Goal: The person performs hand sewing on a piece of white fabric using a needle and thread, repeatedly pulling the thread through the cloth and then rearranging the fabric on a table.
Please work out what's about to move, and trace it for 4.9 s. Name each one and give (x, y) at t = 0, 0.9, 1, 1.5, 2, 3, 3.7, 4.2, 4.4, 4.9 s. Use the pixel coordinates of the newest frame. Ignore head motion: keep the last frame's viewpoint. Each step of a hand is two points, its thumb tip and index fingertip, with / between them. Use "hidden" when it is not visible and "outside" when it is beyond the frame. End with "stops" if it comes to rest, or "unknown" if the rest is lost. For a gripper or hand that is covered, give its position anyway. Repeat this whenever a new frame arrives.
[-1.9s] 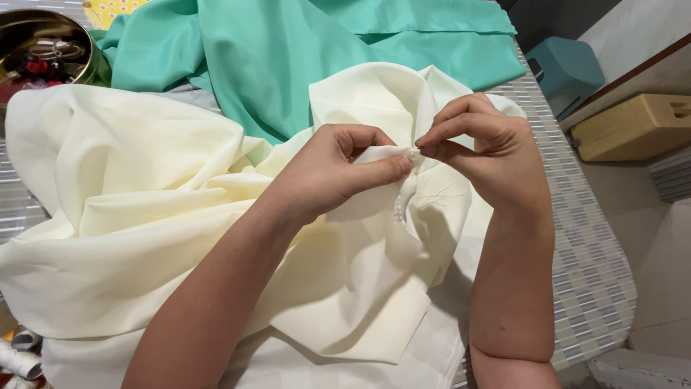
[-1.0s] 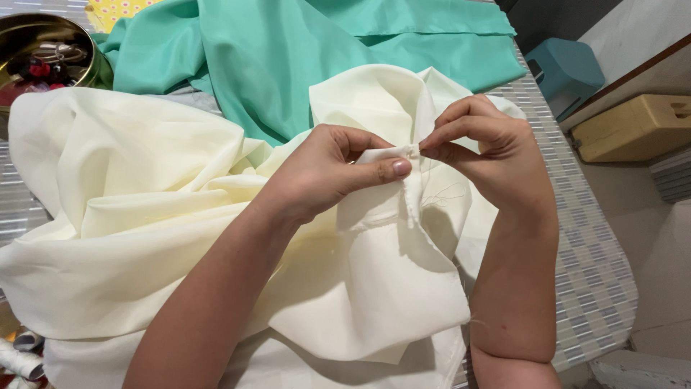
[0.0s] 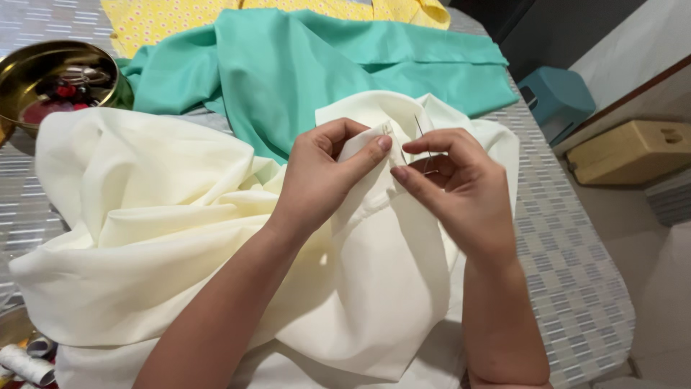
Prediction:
sewing needle with white thread: (420, 130) (404, 131) (403, 131) (404, 139) (407, 134) (395, 136) (401, 139) (403, 129) (405, 130) (402, 139)
left hand: (385, 141)/(381, 148) (380, 156)/(375, 133) (383, 161)/(382, 135) (376, 155)/(386, 137) (375, 156)/(382, 143) (374, 157)/(378, 138) (380, 167)/(385, 150) (379, 149)/(383, 152) (380, 147)/(383, 138) (378, 139)/(383, 146)
right hand: (402, 170)/(408, 150) (403, 166)/(399, 151) (403, 167)/(398, 151) (396, 163)/(392, 148) (417, 147)/(407, 147) (396, 166)/(387, 151) (392, 163)/(390, 148) (392, 153)/(394, 142) (391, 152)/(397, 144) (389, 155)/(394, 148)

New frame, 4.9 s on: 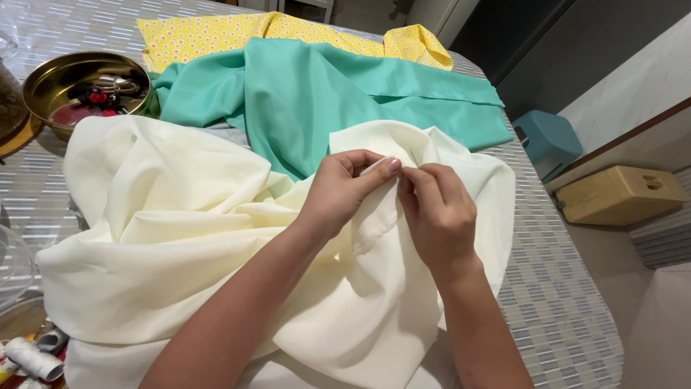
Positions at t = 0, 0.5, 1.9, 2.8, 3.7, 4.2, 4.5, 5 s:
white fabric: (327, 256) (328, 256) (334, 260) (348, 265) (346, 266) (344, 267) (346, 262) (327, 251)
sewing needle with white thread: (417, 163) (410, 158) (425, 171) (437, 187) (436, 202) (435, 207) (436, 180) hidden
left hand: (394, 162)/(397, 169) (390, 162)/(396, 164) (419, 204)/(402, 176) (430, 207)/(417, 170) (432, 212)/(421, 175) (430, 211)/(420, 177) (416, 196)/(402, 164) (369, 154)/(344, 131)
right hand: (403, 177)/(409, 171) (399, 177)/(403, 163) (428, 184)/(426, 185) (449, 192)/(446, 182) (448, 208)/(444, 196) (439, 207)/(439, 199) (436, 192)/(438, 170) (429, 191)/(425, 179)

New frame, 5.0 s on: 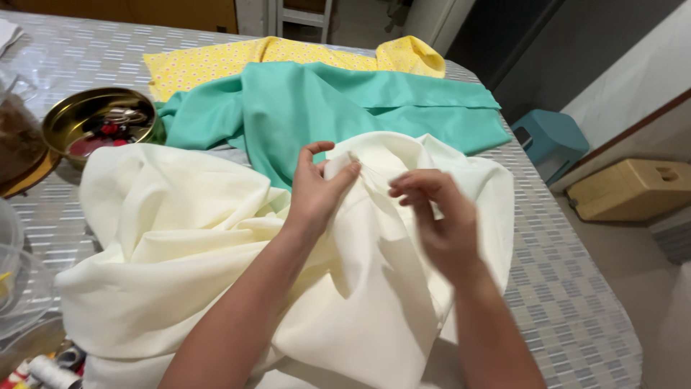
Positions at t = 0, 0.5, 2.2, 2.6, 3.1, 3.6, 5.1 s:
white fabric: (326, 259) (319, 259) (314, 258) (325, 271) (326, 271) (324, 272) (328, 285)
sewing needle with white thread: hidden hidden hidden (390, 179) (400, 175) (408, 192) (395, 190)
left hand: (358, 165)/(334, 145) (353, 167)/(329, 146) (345, 168)/(329, 157) (377, 179)/(362, 160) (377, 182)/(359, 163) (381, 183)/(372, 169) (391, 195)/(388, 182)
right hand: (415, 194)/(408, 183) (645, 188)/(653, 177) (595, 229)/(592, 216) (392, 182)/(396, 181) (396, 193)/(401, 191) (418, 191)/(418, 178) (399, 199)/(400, 189)

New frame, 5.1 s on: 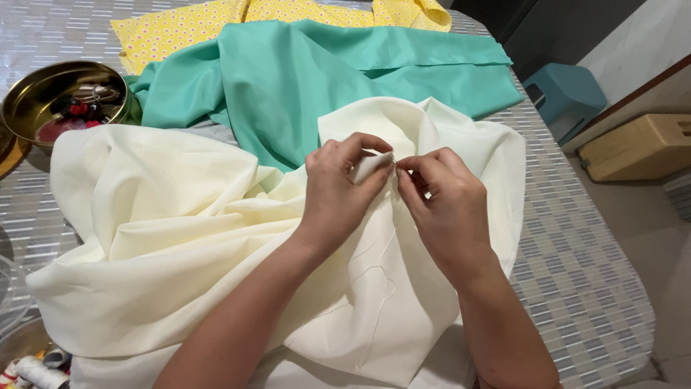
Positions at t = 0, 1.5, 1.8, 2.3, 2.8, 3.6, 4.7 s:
white fabric: (324, 270) (328, 244) (325, 246) (324, 246) (320, 246) (317, 244) (311, 248)
sewing needle with white thread: (394, 164) hidden (409, 162) hidden hidden hidden (415, 162)
left hand: (390, 169)/(386, 155) (409, 192)/(406, 124) (403, 189)/(396, 120) (406, 195)/(400, 125) (401, 190)/(394, 118) (400, 188)/(393, 115) (389, 168)/(373, 106)
right hand: (399, 174)/(400, 163) (465, 134)/(455, 125) (415, 185)/(410, 178) (474, 147)/(475, 145) (420, 184)/(408, 168) (443, 139)/(450, 119) (419, 158)/(409, 150)

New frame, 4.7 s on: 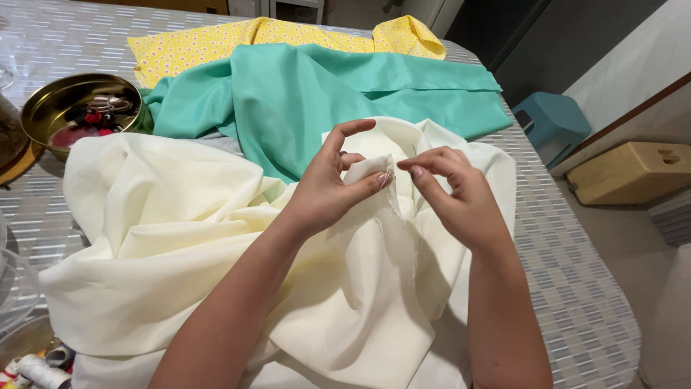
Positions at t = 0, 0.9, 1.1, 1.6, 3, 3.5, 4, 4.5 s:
white fabric: (313, 254) (315, 257) (316, 258) (318, 260) (328, 263) stops
sewing needle with white thread: (411, 176) (430, 163) (428, 141) hidden (416, 144) (420, 142) (409, 147) (416, 144)
left hand: (387, 181)/(373, 125) (390, 186)/(379, 132) (389, 183)/(377, 129) (390, 185)/(376, 132) (400, 181)/(395, 172) (388, 178)/(392, 167) (395, 188)/(394, 177) (387, 170)/(385, 165)
right hand: (414, 173)/(406, 165) (407, 172)/(409, 162) (400, 184)/(400, 169) (411, 176)/(413, 161) (412, 170)/(411, 167) (419, 163)/(415, 159) (407, 172)/(404, 169) (411, 174)/(404, 160)

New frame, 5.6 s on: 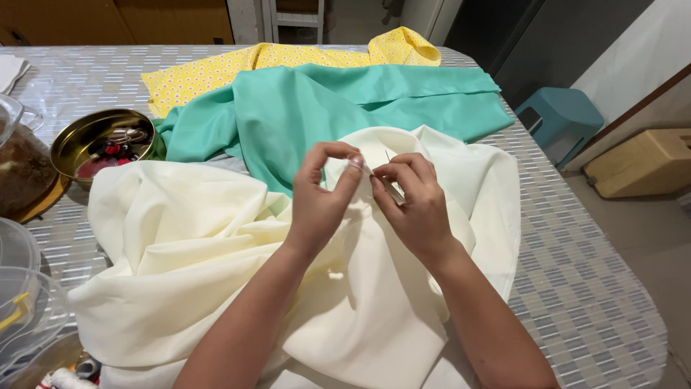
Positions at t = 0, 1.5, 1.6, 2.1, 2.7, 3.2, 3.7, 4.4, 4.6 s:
sewing needle with white thread: (388, 157) hidden hidden hidden hidden hidden (458, 145) (402, 171) (398, 171)
left hand: (357, 164)/(355, 158) (331, 144)/(333, 142) (342, 147)/(342, 147) (368, 165)/(359, 151) (376, 178)/(375, 165) (364, 163)/(373, 164) (375, 177)/(372, 180) (377, 178)/(381, 181) (378, 179)/(380, 181)
right hand: (374, 181)/(379, 174) (383, 178)/(383, 166) (371, 191)/(371, 175) (378, 187)/(376, 181) (386, 188)/(388, 183) (405, 177)/(409, 173) (435, 160)/(443, 158) (385, 190)/(389, 182) (388, 187)/(392, 184)

